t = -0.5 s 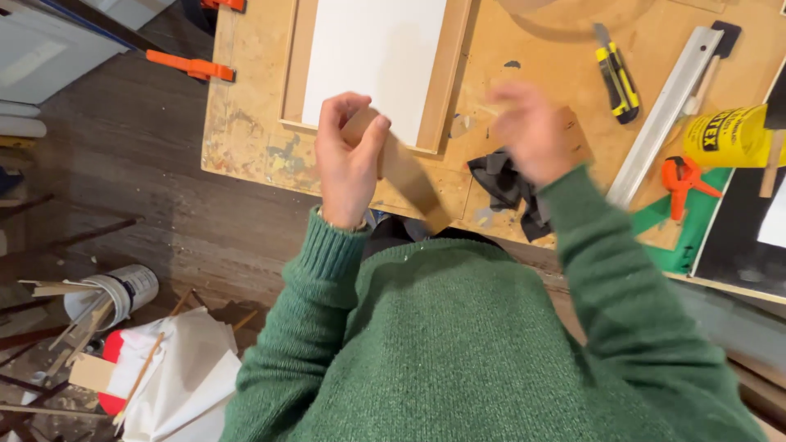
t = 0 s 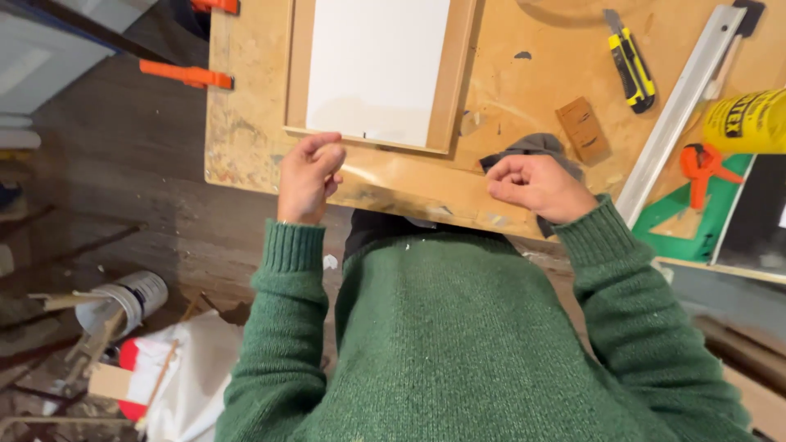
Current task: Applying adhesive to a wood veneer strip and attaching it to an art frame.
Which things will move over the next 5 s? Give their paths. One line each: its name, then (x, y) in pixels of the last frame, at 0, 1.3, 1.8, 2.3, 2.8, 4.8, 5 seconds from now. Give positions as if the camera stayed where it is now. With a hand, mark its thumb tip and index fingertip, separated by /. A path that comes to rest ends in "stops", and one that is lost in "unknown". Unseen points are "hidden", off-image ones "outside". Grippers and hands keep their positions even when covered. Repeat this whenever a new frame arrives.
brown veneer strip: (411, 177) (361, 175) (355, 172) (372, 173) stops
black foam brush with wooden handle: outside outside outside outside outside hidden (482, 176)
left hand: (338, 147)/(335, 135) (286, 178)/(284, 175) (297, 218)/(299, 216) (245, 200)/(246, 204) (239, 276)/(239, 276) (297, 169)/(286, 176) (301, 165)/(290, 168)
right hand: (494, 187)/(489, 184) (428, 186)/(446, 196) (423, 177)/(436, 189) (455, 180)/(466, 192) (758, 213)/(783, 213) unknown

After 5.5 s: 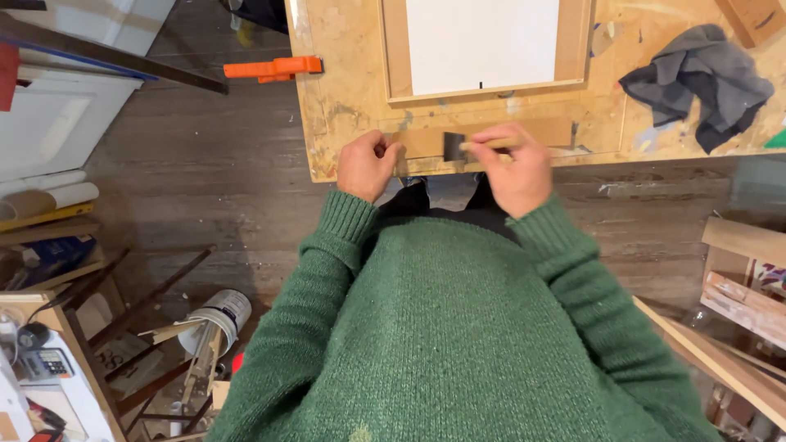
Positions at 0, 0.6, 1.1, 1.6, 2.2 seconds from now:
black foam brush with wooden handle: (481, 145) (636, 134) (466, 127) (599, 124) (629, 136)
left hand: (399, 144)/(386, 150) (394, 145)/(381, 149) (391, 142)/(381, 148) (390, 145)/(374, 140) (388, 149)/(371, 156)
right hand: (477, 145)/(481, 139) (624, 137)/(633, 131) (469, 122)/(478, 127) (597, 118)/(609, 124) (624, 129)/(636, 134)

